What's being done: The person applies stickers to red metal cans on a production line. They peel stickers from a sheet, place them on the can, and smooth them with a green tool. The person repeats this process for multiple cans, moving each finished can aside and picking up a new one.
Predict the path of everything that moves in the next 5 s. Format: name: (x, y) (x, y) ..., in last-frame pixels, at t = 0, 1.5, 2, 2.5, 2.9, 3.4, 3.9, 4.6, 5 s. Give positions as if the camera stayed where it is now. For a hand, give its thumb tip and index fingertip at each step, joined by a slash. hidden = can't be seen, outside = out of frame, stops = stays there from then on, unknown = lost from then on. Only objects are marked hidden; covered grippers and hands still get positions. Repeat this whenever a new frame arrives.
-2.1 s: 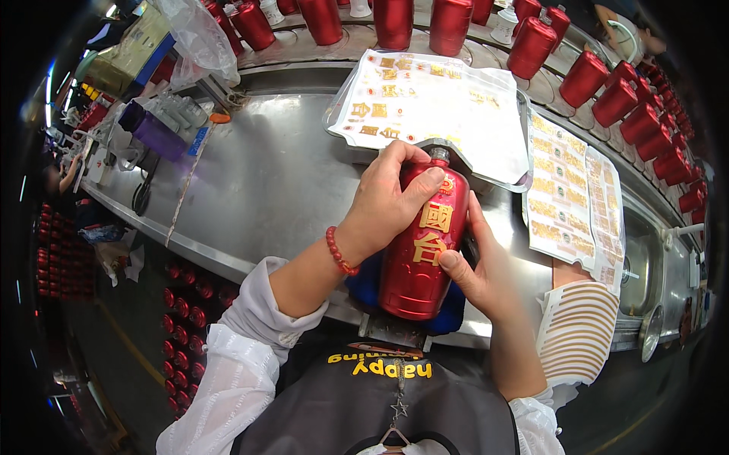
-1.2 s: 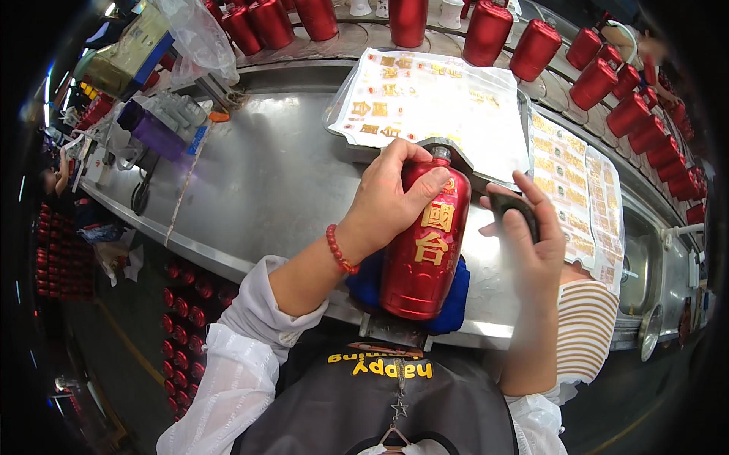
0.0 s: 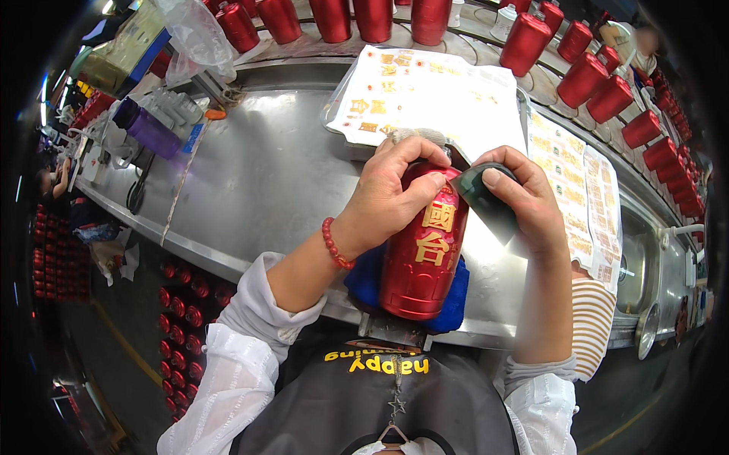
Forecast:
left hand: (438, 177)/(439, 167) (433, 169)/(435, 155) (440, 173)/(433, 158) (444, 174)/(438, 159) (432, 174)/(436, 159) (445, 185)/(438, 160) (440, 176)/(436, 158) (440, 174)/(436, 154) (437, 171)/(436, 151)
right hand: (485, 173)/(476, 168) (474, 223)/(456, 185) (477, 217)/(466, 175) (481, 215)/(472, 172) (497, 187)/(487, 172) (484, 175)/(471, 165) (484, 206)/(471, 173) (478, 219)/(464, 179) (480, 218)/(469, 176)

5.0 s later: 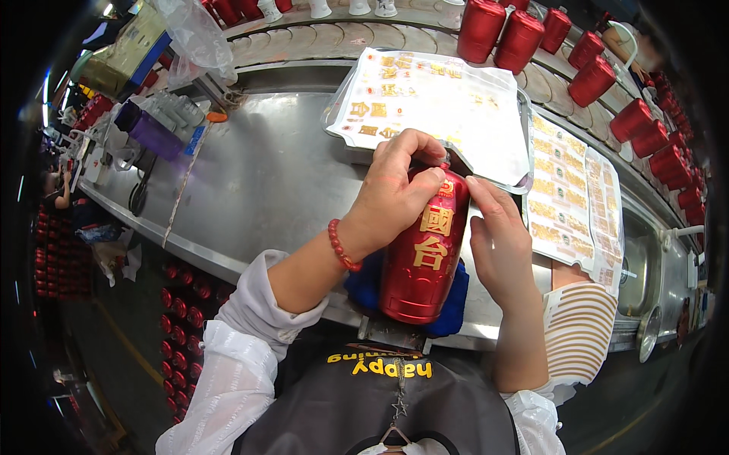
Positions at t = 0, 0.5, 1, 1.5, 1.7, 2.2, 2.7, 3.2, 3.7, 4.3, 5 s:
green scraper tool: hidden (503, 206) (489, 183) (410, 291) (479, 293) (452, 248) (466, 202) (483, 211) (483, 251) (476, 248) (481, 256)
left hand: (437, 175)/(436, 155) (435, 224)/(460, 193) (404, 276)/(412, 216) (398, 266)/(409, 193) (434, 284)/(464, 233) (413, 300)/(397, 237) (417, 307)/(387, 230) (415, 283)/(436, 208) (449, 225)/(424, 154) (450, 218)/(428, 158) (429, 287)/(465, 242)
right hand: (480, 221)/(469, 180) (492, 210)/(498, 176) (478, 189)/(479, 182) (427, 297)/(419, 287) (479, 284)/(480, 272) (452, 248)/(459, 235) (440, 242)/(437, 223) (479, 206)/(485, 195) (493, 228)/(488, 229) (484, 226)/(479, 227) (489, 234)/(485, 234)

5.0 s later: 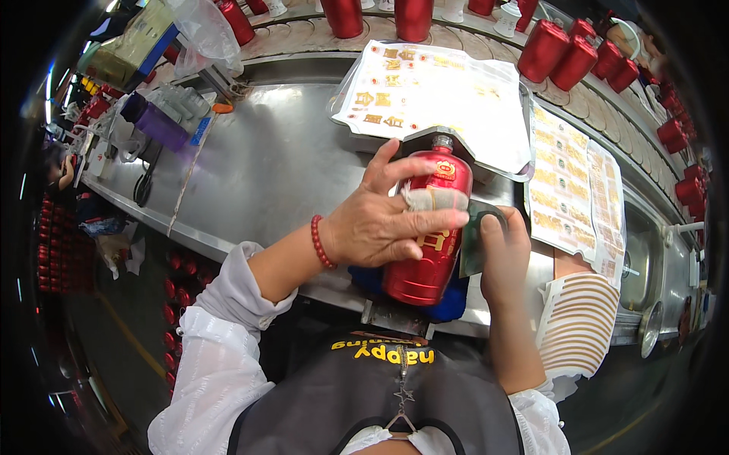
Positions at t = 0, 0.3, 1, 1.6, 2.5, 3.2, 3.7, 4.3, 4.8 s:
green scraper tool: (478, 237) (520, 250) hidden hidden hidden hidden hidden hidden hidden
gold dragon sticker with green seal: hidden (566, 130) (560, 130) (567, 125) (415, 269) (445, 73) (450, 74) (417, 264) (415, 260)
left hand: (427, 262)/(462, 220) (434, 242)/(460, 206) (407, 283)/(438, 263) (424, 250)/(444, 217) (392, 257)/(384, 266) (398, 71)/(387, 77) (432, 81)/(436, 62) (398, 245)/(386, 250) (394, 244)/(382, 247)
right hand: (486, 215)/(483, 215) (530, 237)/(528, 218) (577, 144)/(588, 143) (590, 108)/(598, 110) (484, 265)/(494, 277) (484, 77)/(493, 79) (458, 65)/(476, 62) (482, 264)/(491, 278) (476, 259)/(484, 272)

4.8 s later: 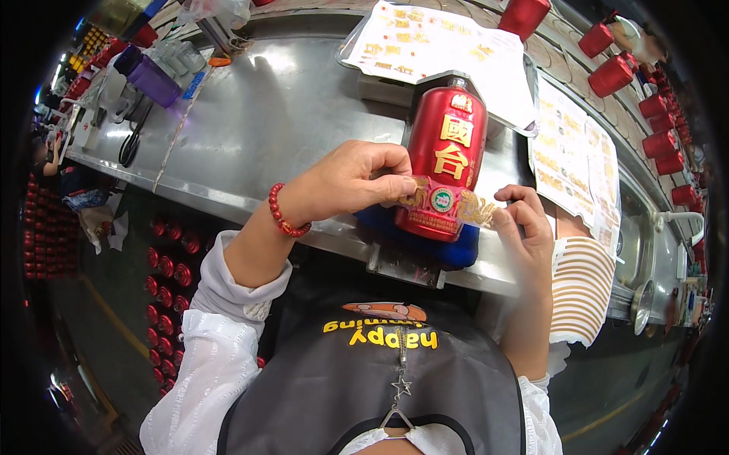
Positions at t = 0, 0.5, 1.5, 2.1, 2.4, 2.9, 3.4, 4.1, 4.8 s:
gold dragon sticker with green seal: (442, 200) (442, 200) (441, 201) (442, 200) (441, 197) (465, 198) (466, 207) (435, 200) (407, 191)
left hand: (414, 187)/(398, 192) (414, 186)/(397, 191) (408, 172)/(394, 140) (426, 211)/(407, 137) (425, 219)/(407, 137) (438, 236)/(457, 205) (422, 235)/(406, 177) (438, 240)/(409, 151) (435, 240)/(409, 148)
right hand: (494, 211)/(500, 227) (489, 210)/(494, 224) (473, 207)/(485, 162) (454, 217)/(482, 163) (450, 219)/(480, 161) (455, 239)/(460, 205) (456, 239)/(463, 205) (446, 246)/(460, 206) (466, 195)/(473, 163)

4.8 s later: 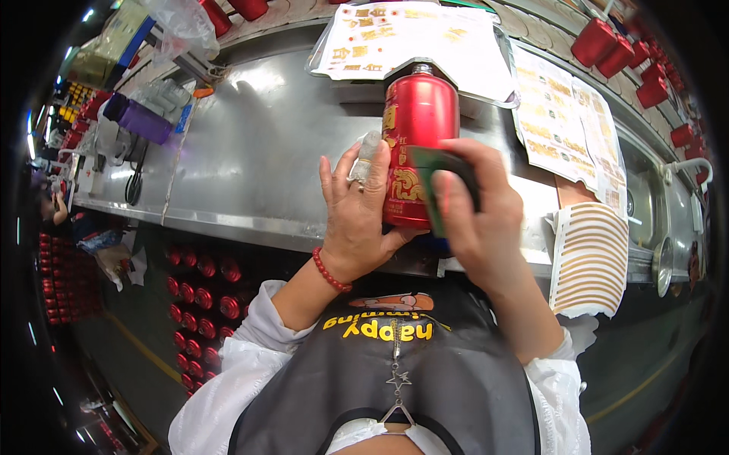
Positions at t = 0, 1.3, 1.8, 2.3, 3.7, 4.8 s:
green scraper tool: (440, 185) (465, 201) (468, 207) (464, 191) (448, 184) (530, 203)
gold dragon sticker with green seal: (392, 184) (407, 186) (433, 186) stops
left hand: (430, 230)/(384, 143) (425, 221)/(386, 137) (422, 220)/(378, 142) (436, 224)/(384, 132) (409, 182)/(386, 134) (403, 219)/(375, 159)
right hand: (446, 178)/(448, 145) (451, 213)/(448, 184) (456, 203)/(463, 188) (472, 170)/(471, 149) (455, 163)/(445, 131) (530, 194)/(528, 173)

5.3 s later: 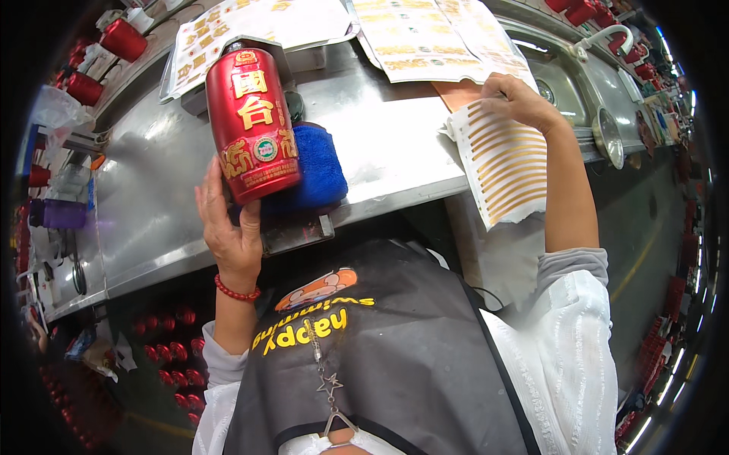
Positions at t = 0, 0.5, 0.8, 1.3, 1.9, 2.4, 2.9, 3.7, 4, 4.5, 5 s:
gold dragon sticker with green seal: (265, 149) (291, 143) stops
thin gold strip sticker: (492, 105) (420, 129) (291, 205) (278, 188) (281, 185) (279, 186) (286, 184) (290, 184) (297, 181) (312, 176) (317, 178)
left hand: (262, 199)/(216, 160) (281, 201)/(219, 148) (278, 203)/(267, 192) (247, 190)/(239, 184) (267, 184)/(242, 160) (257, 187)/(246, 187) (263, 184)/(246, 178) (275, 220)/(274, 210) (279, 217)/(278, 213) (289, 203)/(291, 193) (296, 212)/(289, 201)
right hand: (485, 105)/(482, 99) (431, 135)/(435, 126) (310, 202)/(308, 192) (296, 189)/(309, 177) (294, 186)/(309, 175) (298, 182)/(313, 172) (300, 181)/(318, 171) (303, 180)/(324, 171) (313, 162)/(339, 174) (327, 179)/(342, 172) (350, 173)/(370, 171)

